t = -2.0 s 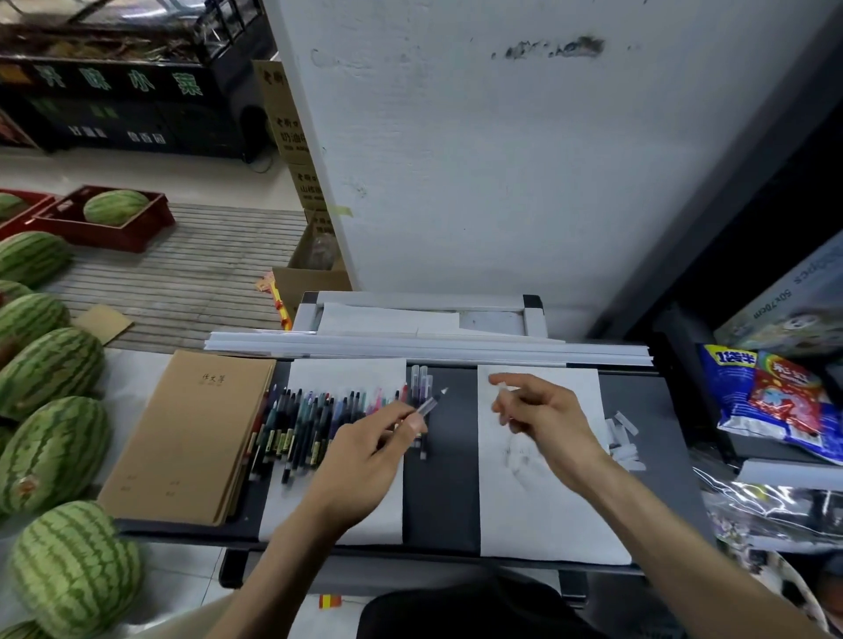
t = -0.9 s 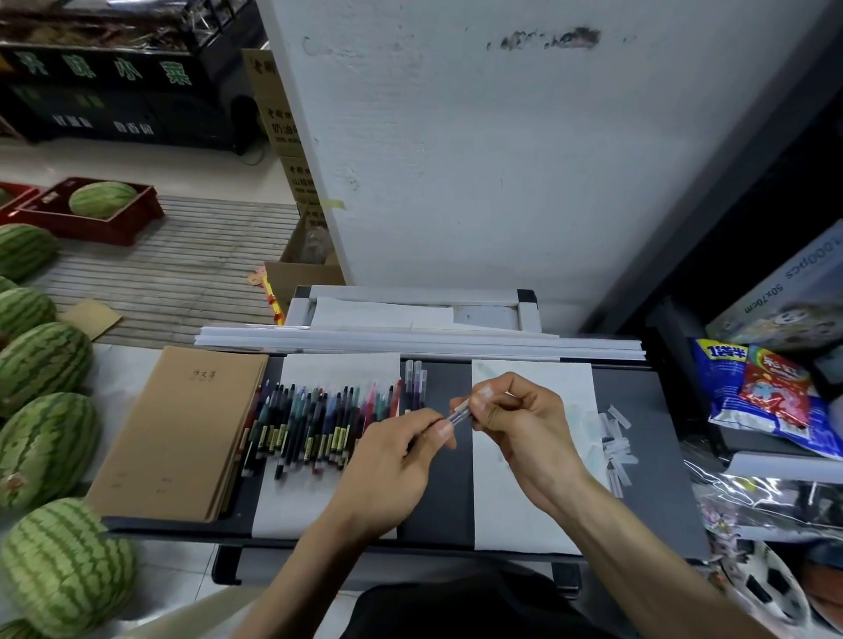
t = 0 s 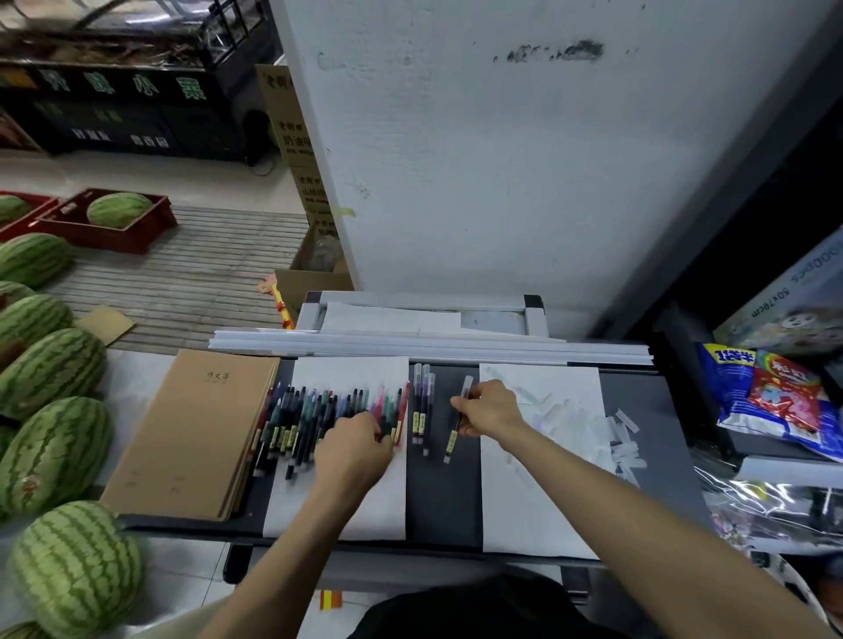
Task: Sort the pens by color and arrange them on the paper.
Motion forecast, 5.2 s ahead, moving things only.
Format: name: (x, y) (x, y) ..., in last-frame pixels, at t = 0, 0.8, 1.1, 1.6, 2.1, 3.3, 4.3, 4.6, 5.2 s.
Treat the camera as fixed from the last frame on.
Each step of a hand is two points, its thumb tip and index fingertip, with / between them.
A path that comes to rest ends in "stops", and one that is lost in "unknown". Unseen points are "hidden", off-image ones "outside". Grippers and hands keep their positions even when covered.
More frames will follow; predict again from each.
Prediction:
black gel pen: (458, 420) (434, 408) stops
red gel pen: (402, 412) (402, 412) (411, 400) (392, 427) (435, 444) (440, 447) (444, 420) stops
clear pen cap: (466, 387) (437, 383) stops
clear pen cap: hidden hidden hidden hidden (474, 421) (468, 432) (450, 389) stops
left hand: (385, 432)/(373, 447) (393, 438)/(396, 422) (400, 437)/(392, 435) (398, 452)/(376, 483) (413, 453)/(399, 496) (427, 445)/(413, 485) (362, 429)/(345, 431) (352, 437)/(349, 441) (352, 423)/(345, 451)
right hand: (456, 401)/(462, 410) (494, 410)/(489, 411) (541, 448)/(533, 432) (512, 444)/(511, 441) (482, 419)/(467, 424) (475, 421)/(467, 427) (446, 413)/(453, 427) (490, 402)/(490, 407) (501, 377)/(506, 370)

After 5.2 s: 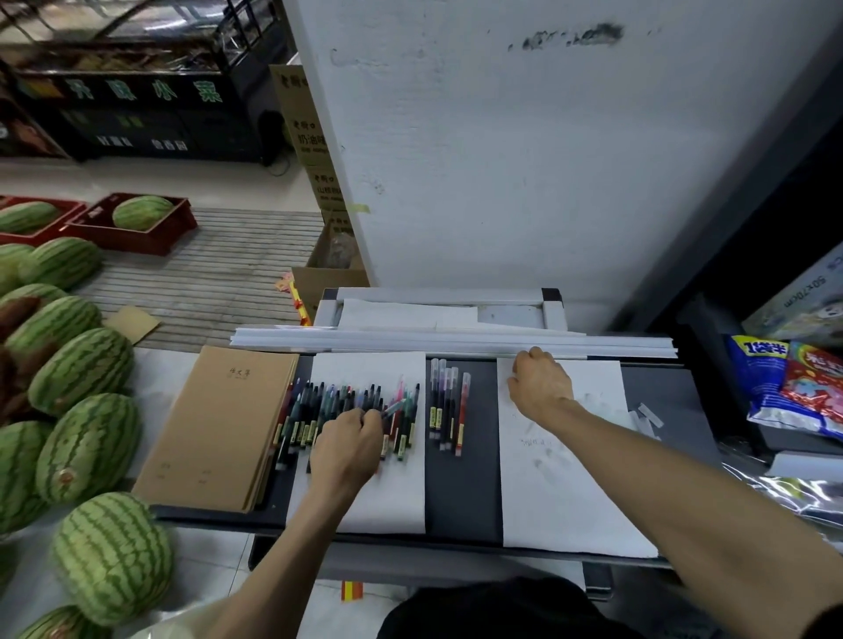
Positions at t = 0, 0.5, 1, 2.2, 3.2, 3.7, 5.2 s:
teal gel pen: (386, 411) (458, 385) (508, 386) (437, 446) (461, 423) (469, 412) (469, 412)
clear pen cap: hidden (499, 398) (523, 399) (487, 420) (478, 382) (472, 386) (472, 386)
left hand: (370, 418)/(364, 445) (431, 411)/(439, 439) (446, 406)/(456, 437) (458, 421)/(469, 461) (349, 427)/(339, 430) (353, 431)/(343, 438) (453, 428)/(462, 457)
right hand: (519, 371)/(524, 364) (503, 402)/(494, 397) (522, 391)/(511, 398) (498, 412)/(488, 414) (468, 404)/(487, 414) (538, 413)/(535, 411) (535, 389)/(525, 389)

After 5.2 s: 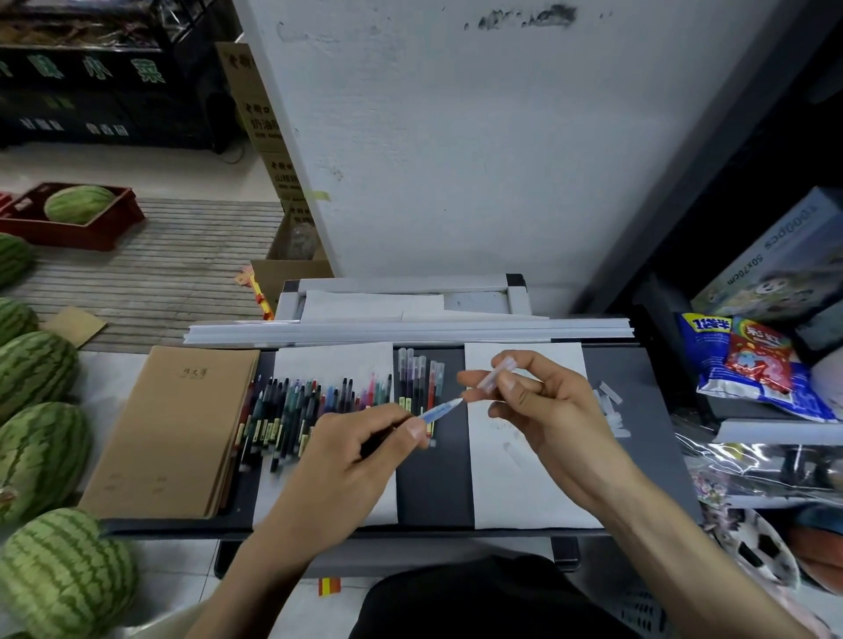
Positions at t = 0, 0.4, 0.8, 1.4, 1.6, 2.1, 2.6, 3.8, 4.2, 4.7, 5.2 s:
blue gel pen: (424, 418) (431, 419) (438, 422) (444, 413) (445, 420) (448, 409) (449, 397) stops
dark gray gel pen: hidden hidden hidden hidden hidden hidden hidden hidden (398, 420) (431, 406) (423, 423)
clear pen cap: (497, 374) (487, 383) (474, 399) (473, 389) (469, 388) (461, 374) stops
clear pen cap: hidden hidden hidden hidden hidden hidden hidden hidden (472, 399) (474, 376) (452, 401)
left hand: (417, 417)/(429, 445) (422, 420)/(433, 446) (428, 423)/(437, 450) (453, 410)/(458, 449) (427, 435)/(419, 465) (336, 420)/(318, 427) (328, 434)/(315, 442) (368, 440)/(357, 461) (391, 429)/(391, 452) (421, 415)/(426, 439) (421, 422)/(422, 454)
right hand: (499, 373)/(489, 373) (492, 382)/(484, 384) (472, 393)/(468, 398) (461, 405)/(448, 411) (460, 395)/(457, 411) (450, 381)/(460, 396) (524, 384)/(525, 372) (525, 381)/(538, 369) (482, 386)/(468, 410) (493, 365)/(472, 377) (469, 383)/(457, 395)

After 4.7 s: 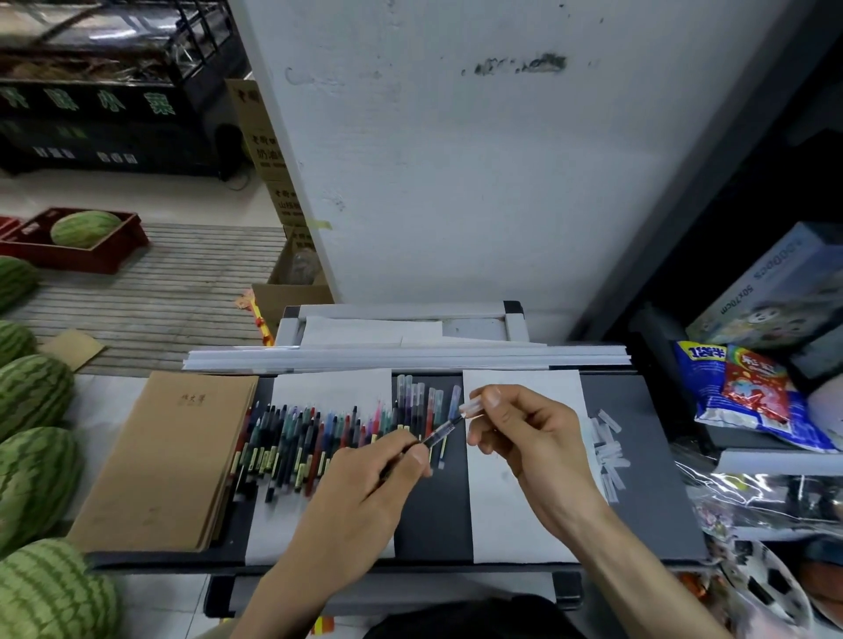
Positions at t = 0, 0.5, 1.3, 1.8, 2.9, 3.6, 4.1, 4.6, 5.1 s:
dark gray gel pen: (428, 441) (420, 459) (446, 470) (444, 445) (451, 442) stops
green gel pen: hidden hidden hidden hidden (340, 434) (411, 431) (412, 448) (407, 479) (445, 477)
clear pen cap: (472, 407) (449, 432) (463, 429) (459, 406) (460, 405) hidden hidden hidden hidden
clear pen cap: hidden hidden hidden hidden (504, 382) (470, 414) (479, 423) (448, 468) (473, 437)
left hand: (419, 447)/(423, 471) (419, 453)/(420, 485) (298, 461)/(300, 461) (271, 471)/(268, 478) (332, 447)/(346, 466) (410, 434)/(402, 469) (405, 451)/(392, 485) (419, 469)/(404, 503) (395, 476)/(382, 503)
right hand: (490, 395)/(469, 407) (467, 413)/(454, 426) (452, 439)/(467, 465) (449, 422)/(465, 437) (498, 378)/(498, 378) (482, 412)/(464, 407) (472, 426)/(457, 423) (461, 461)/(448, 464) (456, 441)/(466, 467)

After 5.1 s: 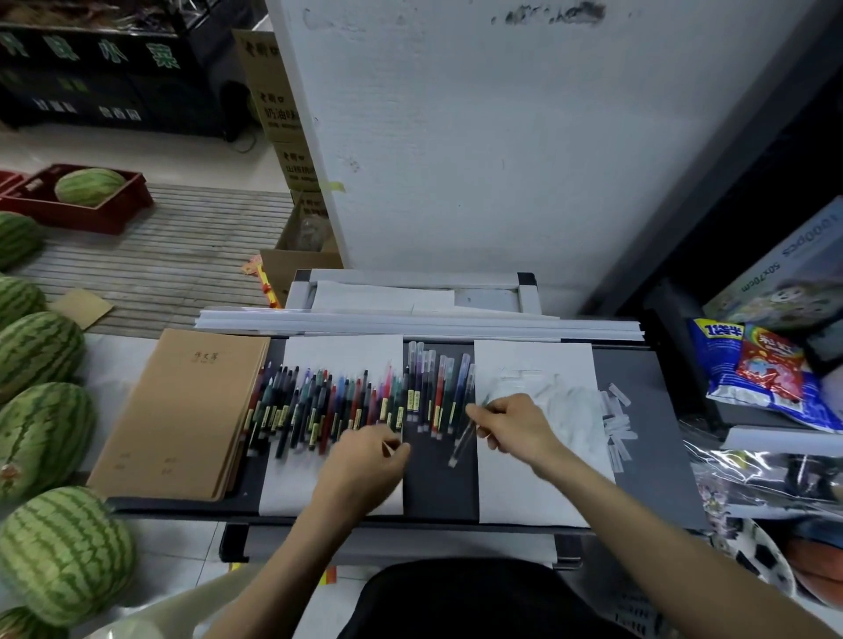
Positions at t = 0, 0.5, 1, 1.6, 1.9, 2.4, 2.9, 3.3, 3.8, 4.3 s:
green gel pen: (469, 432) (468, 412) stops
black gel pen: hidden hidden hidden (400, 411) (434, 394) (487, 376) (488, 376) (489, 371) (483, 394) (496, 411)
clear pen cap: (485, 403) (477, 379) (475, 384) hidden hidden hidden hidden hidden hidden hidden
clear pen cap: hidden hidden hidden hidden (505, 370) (519, 385) (513, 372) (516, 371) (489, 404) (501, 392)
left hand: (408, 438)/(394, 463) (408, 423)/(385, 427) (402, 431)/(390, 430) (383, 427)/(367, 458) (403, 410)/(389, 459) (420, 412)/(438, 423) (420, 411)/(434, 430) (422, 411)/(436, 430) (437, 413)/(439, 442) (451, 428)/(443, 422)
right hand: (468, 407)/(477, 433) (457, 393)/(482, 405) (504, 398)/(515, 414) (536, 366)/(533, 363) (507, 372)/(498, 369) (524, 366)/(516, 374) (526, 373)/(515, 372) (533, 372)/(521, 372) (500, 401)/(493, 403) (487, 414)/(488, 429)

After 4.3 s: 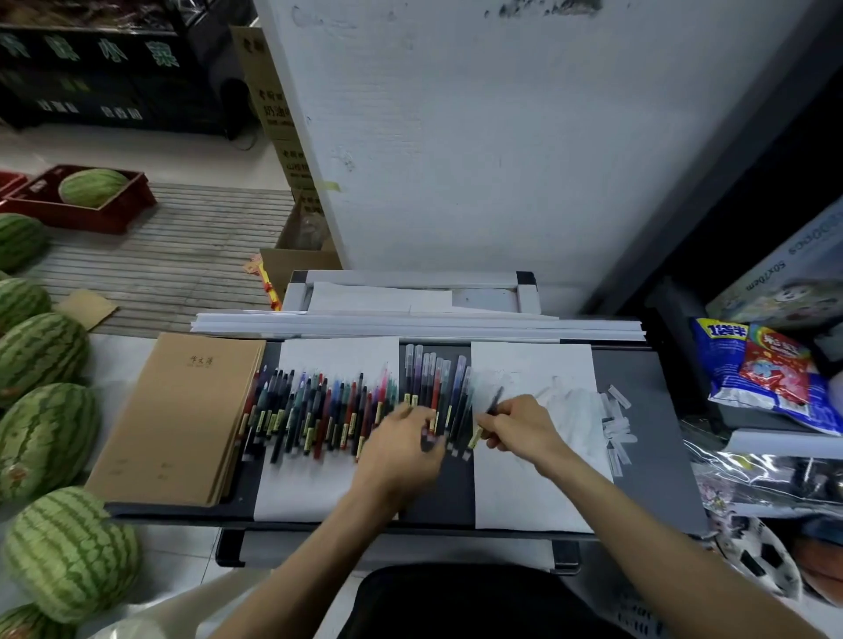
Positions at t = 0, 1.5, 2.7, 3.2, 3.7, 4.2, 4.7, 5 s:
black gel pen: (483, 423) (470, 400) stops
black gel pen: hidden hidden hidden (418, 418) (452, 439) (457, 464) (404, 431) (405, 390)
clear pen cap: hidden hidden (579, 397) (515, 401) (498, 431) (476, 459) (398, 390) (406, 357)
left hand: (445, 433)/(438, 427) (439, 434)/(438, 394) (308, 429)/(302, 434) (428, 427)/(430, 441) (457, 445)/(464, 445) (454, 471)/(437, 498) (406, 401)/(393, 420) (416, 378)/(404, 375)
right hand: (483, 419)/(484, 433) (516, 405)/(518, 398) (582, 405)/(585, 392) (500, 409)/(490, 399) (481, 438)/(468, 427) (464, 469)/(457, 449) (574, 424)/(579, 412) (578, 418)/(592, 408)

